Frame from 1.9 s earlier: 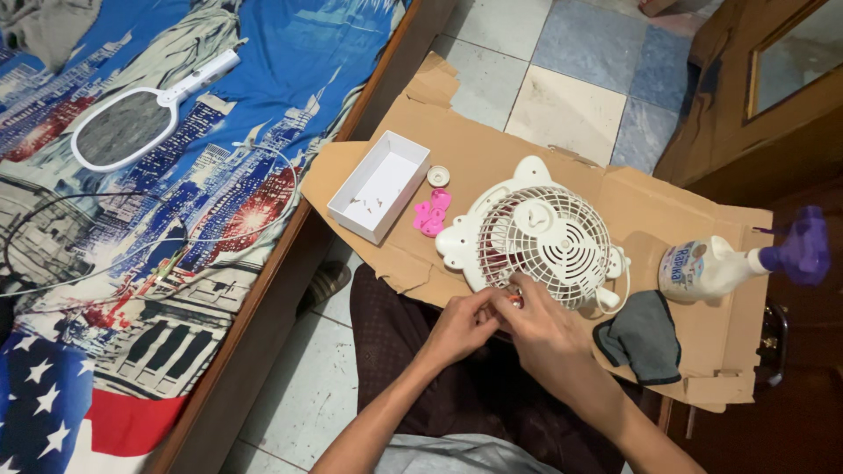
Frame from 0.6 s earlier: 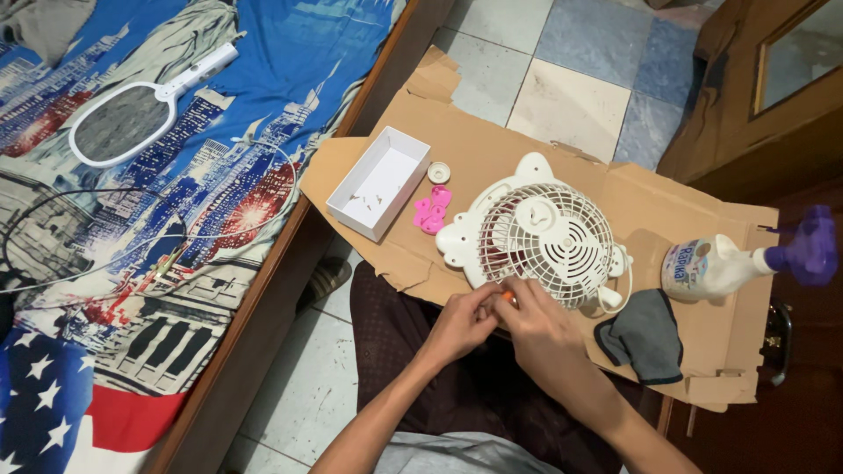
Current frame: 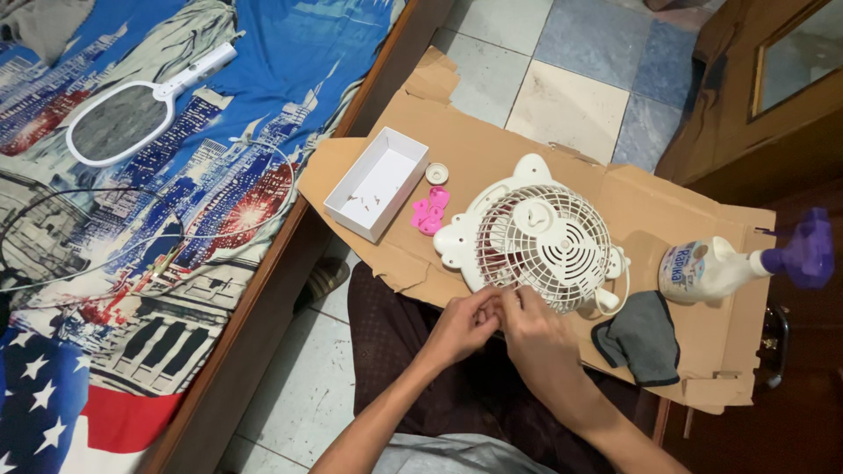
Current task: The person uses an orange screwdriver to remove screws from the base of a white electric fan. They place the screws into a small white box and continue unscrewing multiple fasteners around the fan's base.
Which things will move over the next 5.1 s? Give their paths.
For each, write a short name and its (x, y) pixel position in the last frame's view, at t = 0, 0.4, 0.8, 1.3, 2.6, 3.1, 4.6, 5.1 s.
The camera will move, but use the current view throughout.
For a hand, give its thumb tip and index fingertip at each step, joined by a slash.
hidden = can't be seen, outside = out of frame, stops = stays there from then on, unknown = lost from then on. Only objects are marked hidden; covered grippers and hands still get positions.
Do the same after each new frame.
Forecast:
right hand: (502, 313)/(507, 295) (508, 321)/(502, 303) (507, 325)/(496, 300) (496, 316)/(510, 299) (498, 324)/(505, 301) (500, 316)/(505, 300) (521, 324)/(506, 305) (504, 314)/(512, 295)

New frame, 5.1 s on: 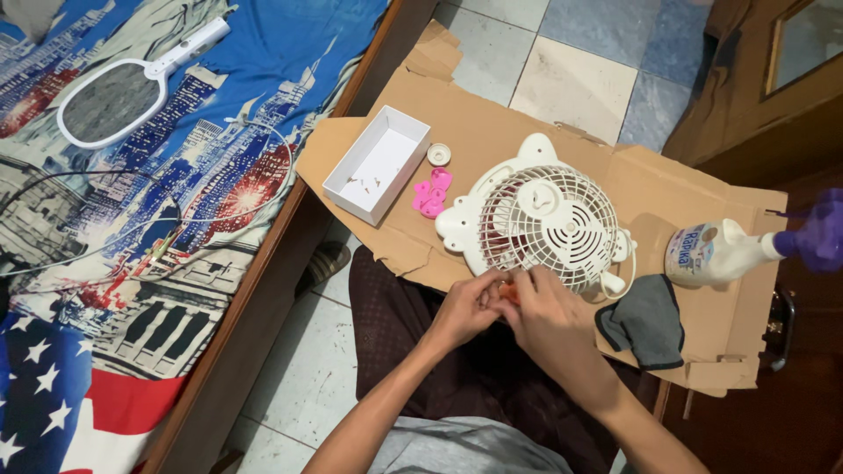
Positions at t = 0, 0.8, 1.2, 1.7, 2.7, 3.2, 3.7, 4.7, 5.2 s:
left hand: (506, 305)/(510, 276) (503, 303)/(507, 276) (497, 301)/(494, 276) (493, 300)/(490, 278) (504, 304)/(510, 278) (502, 302)/(504, 278) (503, 302)/(506, 277) (495, 298)/(488, 273) (500, 305)/(504, 279)
right hand: (507, 298)/(515, 279) (510, 308)/(501, 282) (518, 302)/(512, 277) (522, 303)/(519, 284) (497, 309)/(512, 283) (517, 310)/(498, 281) (502, 305)/(507, 274) (525, 309)/(518, 285) (517, 306)/(509, 290)

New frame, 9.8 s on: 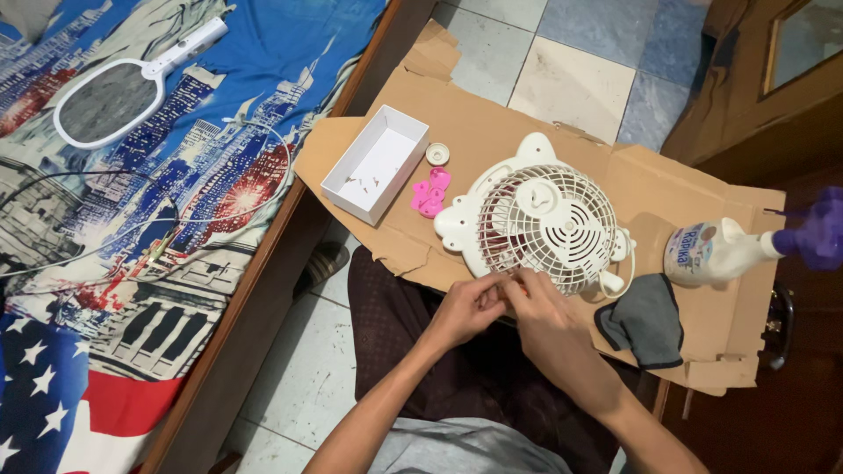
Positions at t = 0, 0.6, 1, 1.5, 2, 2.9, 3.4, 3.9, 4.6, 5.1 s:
orange screwdriver: (505, 295) (502, 294) (500, 293) (502, 296) (506, 295) (514, 292) (520, 286) (507, 296) (505, 297) (520, 294)
left hand: (506, 307)/(511, 279) (505, 304)/(510, 277) (503, 304)/(506, 279) (501, 307)/(505, 281) (502, 306)/(504, 282) (494, 298)/(483, 273) (497, 302)/(503, 283) stops
right hand: (520, 308)/(503, 285) (514, 308)/(503, 283) (505, 308)/(499, 282) (502, 303)/(509, 291) (515, 311)/(503, 287) (520, 307)/(519, 290) (531, 312)/(510, 291) (503, 311)/(518, 291) (505, 307)/(512, 291) (517, 311)/(503, 285)

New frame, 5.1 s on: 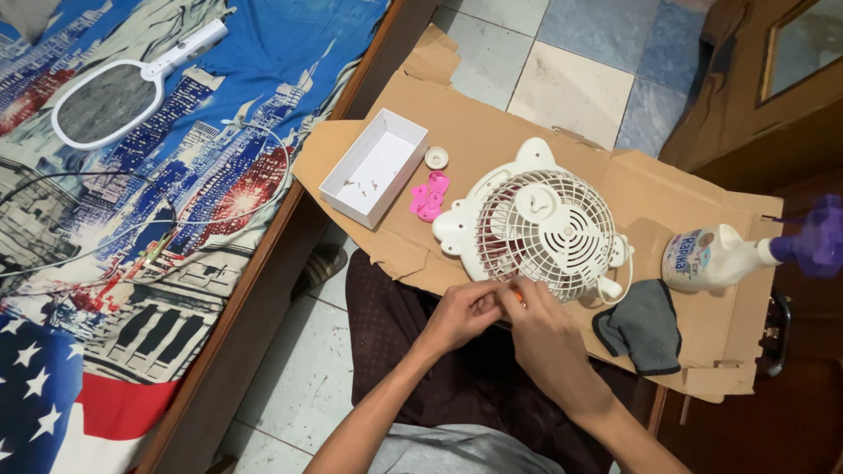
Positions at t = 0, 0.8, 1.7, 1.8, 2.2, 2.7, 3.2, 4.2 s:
orange screwdriver: (518, 299) (502, 301) (499, 298) (500, 300) (501, 302) (503, 305) (508, 302) (515, 304)
left hand: (505, 311)/(507, 288) (499, 313)/(505, 287) (502, 311)/(503, 284) (502, 315)/(505, 286) (499, 312)/(505, 287) (499, 314)/(503, 288) (498, 309)/(485, 284) (493, 301)/(484, 278)
right hand: (515, 316)/(501, 290) (501, 315)/(509, 295) (496, 319)/(501, 298) (503, 313)/(510, 296) (511, 317)/(502, 295) (500, 321)/(505, 289) (511, 315)/(514, 300) (516, 315)/(519, 296)

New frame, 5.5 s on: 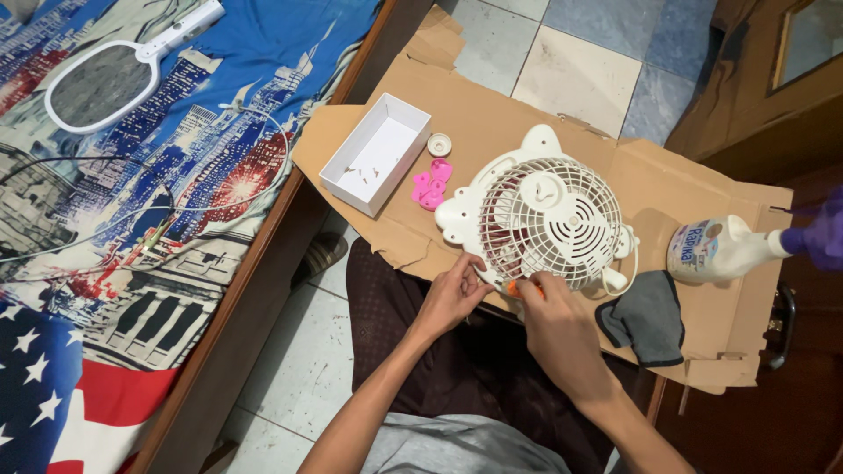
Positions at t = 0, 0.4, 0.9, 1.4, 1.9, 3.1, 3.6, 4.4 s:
orange screwdriver: (519, 288) (519, 288) (527, 289) (538, 291) (538, 291) (536, 290) (519, 283) (546, 289)
left hand: (492, 288)/(482, 269) (492, 288)/(482, 270) (491, 288)/(480, 270) (492, 289)/(493, 263) (489, 282)/(492, 268) (478, 278)/(480, 272) (378, 193)/(376, 186) (429, 237)/(430, 232)
right hand: (528, 305)/(521, 286) (528, 302)/(525, 285) (535, 305)/(533, 287) (547, 305)/(548, 283) (547, 305)/(548, 284) (545, 305)/(549, 282) (526, 295)/(527, 272) (545, 299)/(561, 273)

